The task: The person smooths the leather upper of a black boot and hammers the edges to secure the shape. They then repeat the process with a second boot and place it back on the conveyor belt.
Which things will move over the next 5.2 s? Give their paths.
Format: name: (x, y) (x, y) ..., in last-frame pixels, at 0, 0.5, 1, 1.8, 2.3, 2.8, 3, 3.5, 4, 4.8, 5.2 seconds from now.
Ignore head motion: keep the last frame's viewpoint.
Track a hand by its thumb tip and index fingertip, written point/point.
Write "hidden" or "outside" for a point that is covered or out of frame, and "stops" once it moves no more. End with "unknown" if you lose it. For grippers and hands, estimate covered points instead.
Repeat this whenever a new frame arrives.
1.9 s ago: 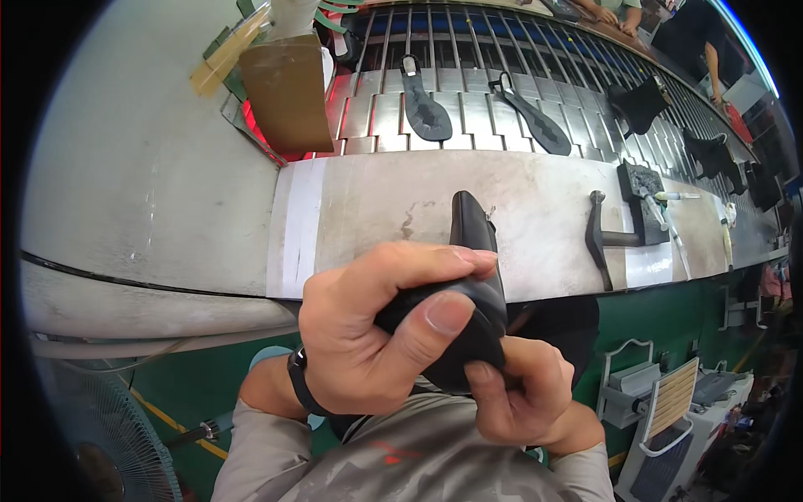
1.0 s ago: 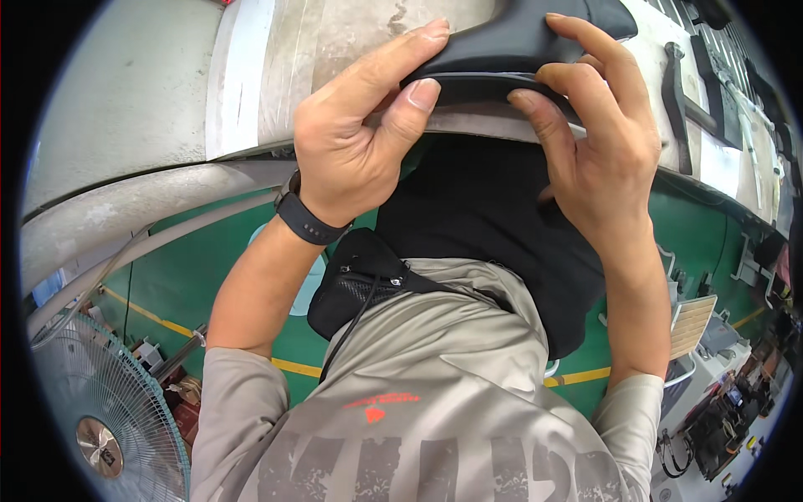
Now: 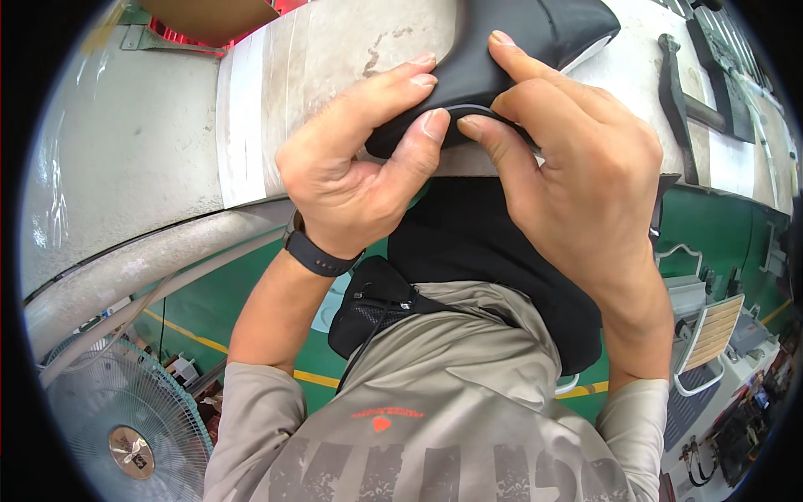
black leather ankle boot: (489, 60) (513, 59) (522, 54) (534, 36) (521, 46) (495, 56) (501, 30) (499, 37) (516, 33) (533, 55) (530, 51)
black sole with heel: (467, 122) (499, 126) (510, 122) (527, 107) (630, 100) (568, 99) (552, 91) (543, 82) (586, 52) (603, 65) (600, 60)
left hand: (427, 115)/(424, 75) (465, 118)/(481, 70) (472, 104)/(476, 63) (515, 91)/(498, 56) outside outside outside outside/(549, 2) outside outside outside
right hand: (488, 118)/(520, 110) (522, 127)/(556, 115) (529, 136)/(569, 119) (556, 123)/(565, 115) unknown

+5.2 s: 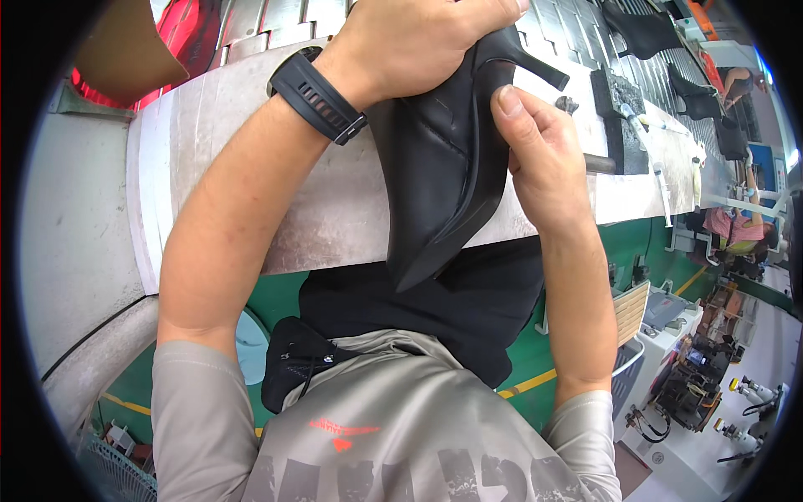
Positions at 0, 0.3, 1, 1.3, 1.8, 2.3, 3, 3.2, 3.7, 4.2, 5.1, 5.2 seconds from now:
black leather ankle boot: (427, 144) (428, 149) (423, 150) (428, 150) (425, 136) (391, 153) (385, 162) (384, 160) (369, 155) (404, 163) stops
black sole with heel: (492, 151) (491, 161) (492, 139) (494, 138) (482, 144) (428, 197) (416, 218) (411, 227) (423, 216) (444, 184) (450, 196) (448, 199)
cobbler's hammer: (587, 163) (587, 163) (587, 163) (587, 163) (587, 163) (587, 163) (587, 163) (587, 163) (587, 163) (563, 177) (551, 239) (550, 245)
left hand: (512, 10)/(483, 28) (537, 32)/(501, 29) (535, 29)/(501, 25) (535, 30)/(501, 26) (498, 60)/(473, 2) (396, 252)/(376, 136) (387, 257)/(379, 175) (388, 257)/(381, 184) (398, 253)/(388, 193) (439, 180)/(461, 68) (419, 198)/(470, 95) (421, 195)/(469, 96)
right hand: (488, 90)/(469, 108) (469, 94)/(466, 101) (464, 147)/(468, 121) (460, 170)/(485, 116) (449, 123)/(465, 107) (460, 200)/(496, 99) (450, 203)/(466, 126) (453, 204)/(474, 136) (415, 231)/(446, 127) (583, 180)/(561, 137) (523, 238)/(528, 186) (503, 229)/(528, 186)

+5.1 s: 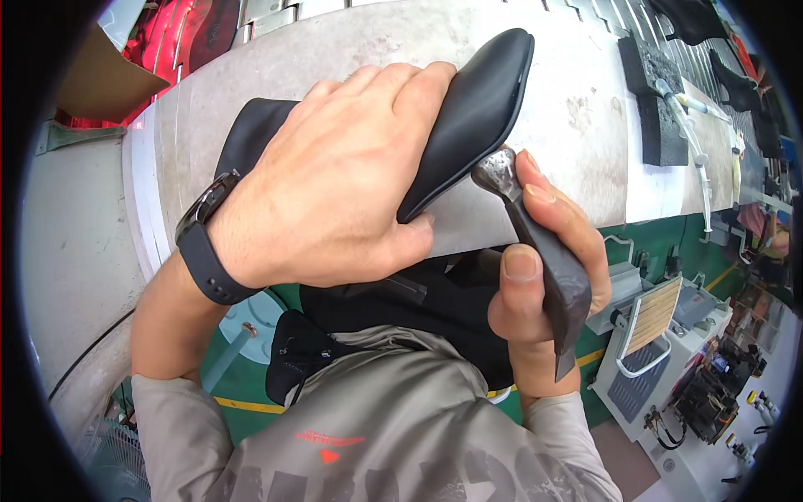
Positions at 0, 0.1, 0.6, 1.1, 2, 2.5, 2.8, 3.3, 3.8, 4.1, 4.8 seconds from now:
black leather ankle boot: (376, 163) (380, 164) (370, 171) (385, 169) (372, 159) (375, 160) (389, 159) (402, 142) (391, 152) hidden (272, 269)
black sole with heel: (433, 198) (431, 202) (423, 210) (452, 187) (424, 213) (426, 205) (463, 197) (476, 190) (468, 189) (701, 69) (550, 409)
cobbler's hammer: (552, 264) (549, 273) (481, 333) (569, 227) (505, 313) (539, 295) (589, 252) (632, 181) (601, 63) (612, 106) hidden
left hand: (398, 200)/(453, 72) (400, 197)/(452, 72) (417, 162)/(459, 76) (457, 182)/(484, 39) (466, 136)/(488, 61) (460, 131)/(475, 57) (447, 189)/(489, 45) (436, 194)/(486, 46) (433, 191)/(478, 46) unknown
right hand: (515, 259)/(529, 188) (493, 245)/(527, 189) (424, 295)/(447, 251) (575, 196)/(539, 148) (456, 264)/(478, 224) (479, 270)/(506, 219) (528, 238)/(557, 190) (567, 191)/(579, 135) (558, 41)/(542, 36) (584, 65)/(569, 59) unknown

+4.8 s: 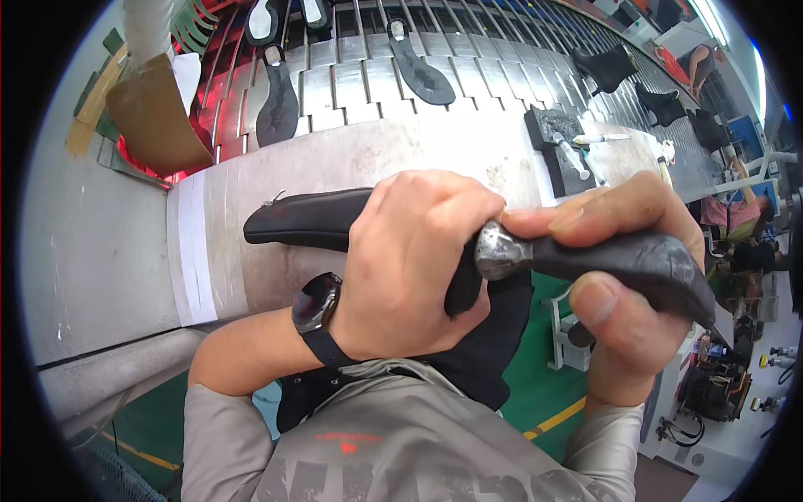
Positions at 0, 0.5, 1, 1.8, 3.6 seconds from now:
black leather ankle boot: (351, 223) (345, 210) (337, 213) (347, 217) (526, 47)
black sole with heel: (467, 282) (403, 229) (395, 223) (392, 216) (510, 70)
cobbler's hammer: (615, 261) (488, 374) (507, 308) (477, 201) (495, 165)
left hand: (469, 255)/(493, 190) (426, 286)/(393, 239) (405, 272)/(394, 242) (411, 285)/(400, 267) (390, 189)/(390, 165)
right hand: (586, 289)/(578, 224) (464, 373)/(463, 350) (456, 298)/(454, 285) (437, 166)/(430, 179) (527, 39)/(542, 40)

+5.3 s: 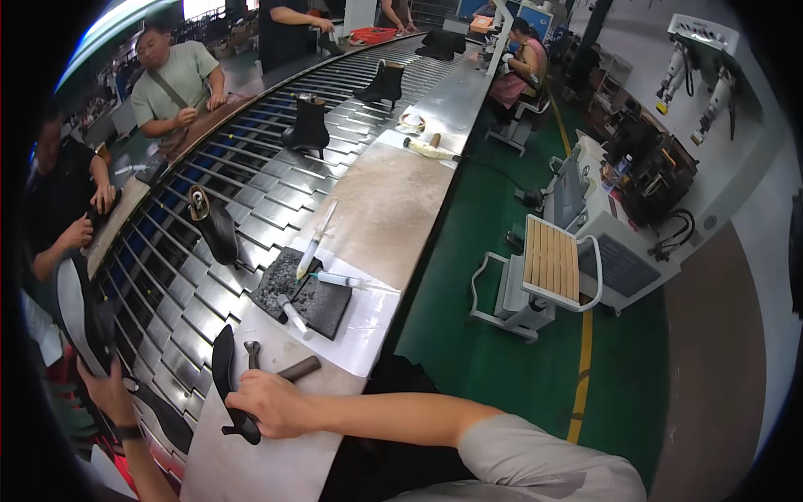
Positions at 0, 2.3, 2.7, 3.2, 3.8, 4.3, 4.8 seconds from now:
black leather ankle boot: (83, 314) outside hidden hidden outside stops
black sole with heel: (228, 383) (317, 442) (381, 468) (334, 490) (348, 491) (365, 493) (304, 434)
right hand: (249, 415)/(236, 403) (333, 492)/(327, 493) outside outside outside outside outside

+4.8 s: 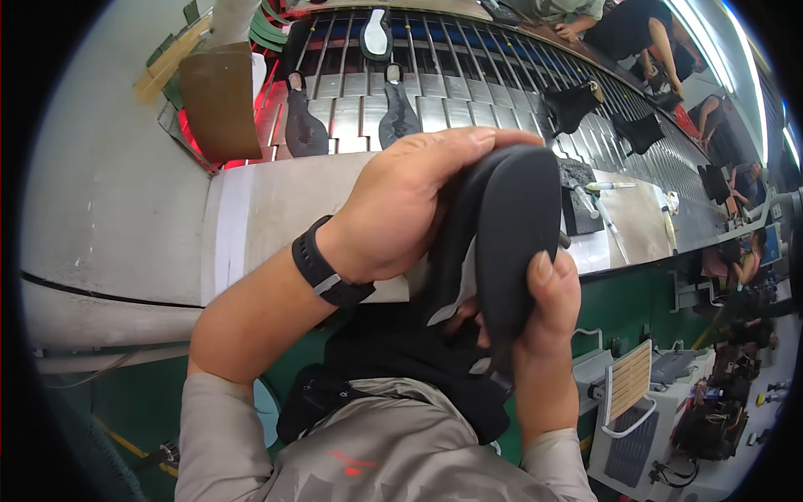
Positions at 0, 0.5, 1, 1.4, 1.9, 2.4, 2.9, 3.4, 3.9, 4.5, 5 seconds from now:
black leather ankle boot: (454, 238) (463, 240) (463, 242) (457, 244) (423, 238) (369, 273) (354, 272) (384, 221) (381, 242) (383, 239) (395, 232)
black sole with heel: (514, 251) (526, 233) (529, 224) (524, 220) (477, 282) (395, 373) (348, 377) (373, 277) (376, 275) (388, 270) (402, 267)
left hand: (476, 122)/(530, 144) (498, 107)/(540, 137) (510, 106)/(541, 129) (506, 116)/(535, 125) (428, 237)/(479, 168) (336, 404)/(389, 274) (308, 351)/(329, 276) (332, 275)/(327, 236) (343, 273)/(351, 245) (355, 265)/(351, 243) (367, 261)/(368, 239)
right hand: (542, 246)/(485, 244) (550, 217)/(502, 225) (547, 207)/(511, 213) (544, 199)/(504, 212) (516, 289)/(477, 282) (404, 384)/(410, 378) (353, 381)/(370, 383) (380, 278)/(401, 271) (389, 271)/(408, 262) (387, 274)/(408, 263) (424, 274)/(444, 263)

